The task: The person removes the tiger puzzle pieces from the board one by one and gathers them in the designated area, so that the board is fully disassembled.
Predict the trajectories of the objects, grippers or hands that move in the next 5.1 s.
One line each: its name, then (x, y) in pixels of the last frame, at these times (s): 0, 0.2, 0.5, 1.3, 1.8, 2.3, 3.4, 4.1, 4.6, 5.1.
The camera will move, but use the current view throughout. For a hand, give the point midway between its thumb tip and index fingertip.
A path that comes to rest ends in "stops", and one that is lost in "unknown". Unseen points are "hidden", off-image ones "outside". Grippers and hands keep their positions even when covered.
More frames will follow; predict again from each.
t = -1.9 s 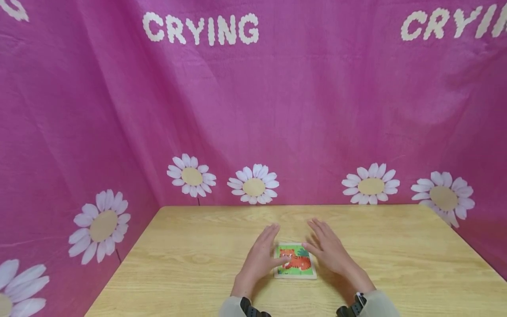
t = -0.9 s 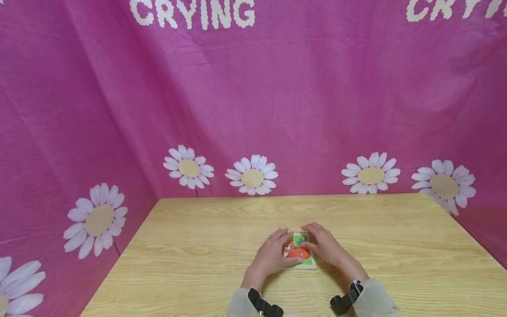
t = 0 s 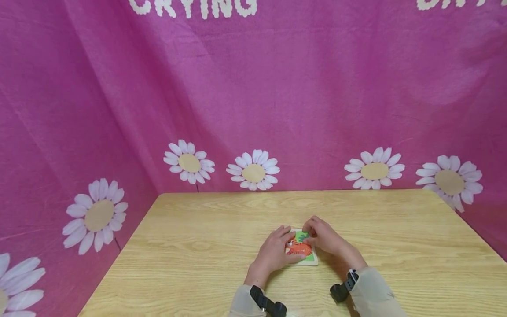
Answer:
green leaf corner puzzle piece: (303, 237) (303, 237) (302, 236) (303, 235) (303, 235) (304, 235) (308, 234) (314, 235) (320, 235) (326, 236)
right hand: (304, 233) (304, 233) (303, 232) (303, 231) (305, 229) (306, 228) (311, 227) (316, 227) (322, 227) (327, 228)

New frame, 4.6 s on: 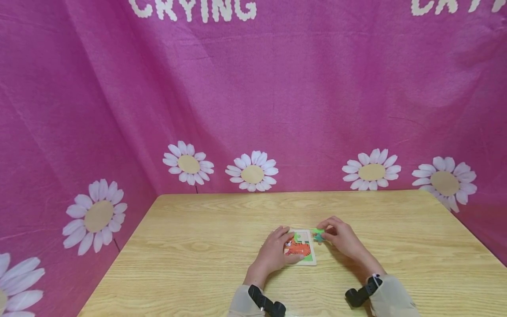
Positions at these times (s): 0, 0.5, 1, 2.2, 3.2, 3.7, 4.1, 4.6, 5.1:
green leaf corner puzzle piece: (318, 235) (324, 236) (328, 236) (330, 236) (330, 237) (330, 237) hidden hidden hidden
right hand: (320, 228) (325, 228) (329, 228) (331, 229) (331, 230) (328, 228) (320, 230) (311, 234) (304, 238)

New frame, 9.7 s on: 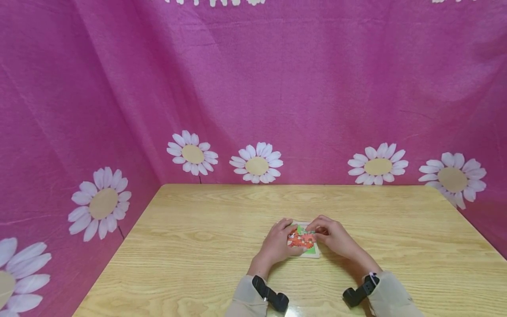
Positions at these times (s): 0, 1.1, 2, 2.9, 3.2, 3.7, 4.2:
orange tiger edge puzzle piece: (309, 238) (319, 236) (332, 234) (341, 234) (346, 234) (349, 234) (353, 233)
right hand: (311, 229) (321, 228) (332, 226) (343, 226) (346, 225) (350, 226) (354, 226)

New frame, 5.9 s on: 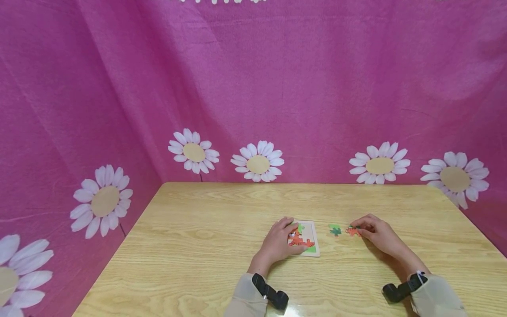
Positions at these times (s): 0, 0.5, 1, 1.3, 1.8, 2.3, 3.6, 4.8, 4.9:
right hand: (353, 224) (353, 222) (343, 222) (333, 225) (319, 233) (309, 240) (310, 239) (315, 234) (317, 234)

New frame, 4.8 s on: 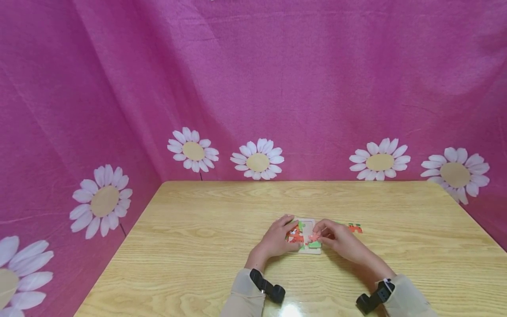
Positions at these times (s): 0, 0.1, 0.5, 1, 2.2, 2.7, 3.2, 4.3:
orange and green corner puzzle piece: (314, 241) (316, 241) (322, 240) (329, 240) (352, 236) (360, 235) (368, 235) (376, 233)
right hand: (316, 232) (317, 232) (323, 231) (331, 231) (352, 227) (361, 226) (368, 225) (376, 223)

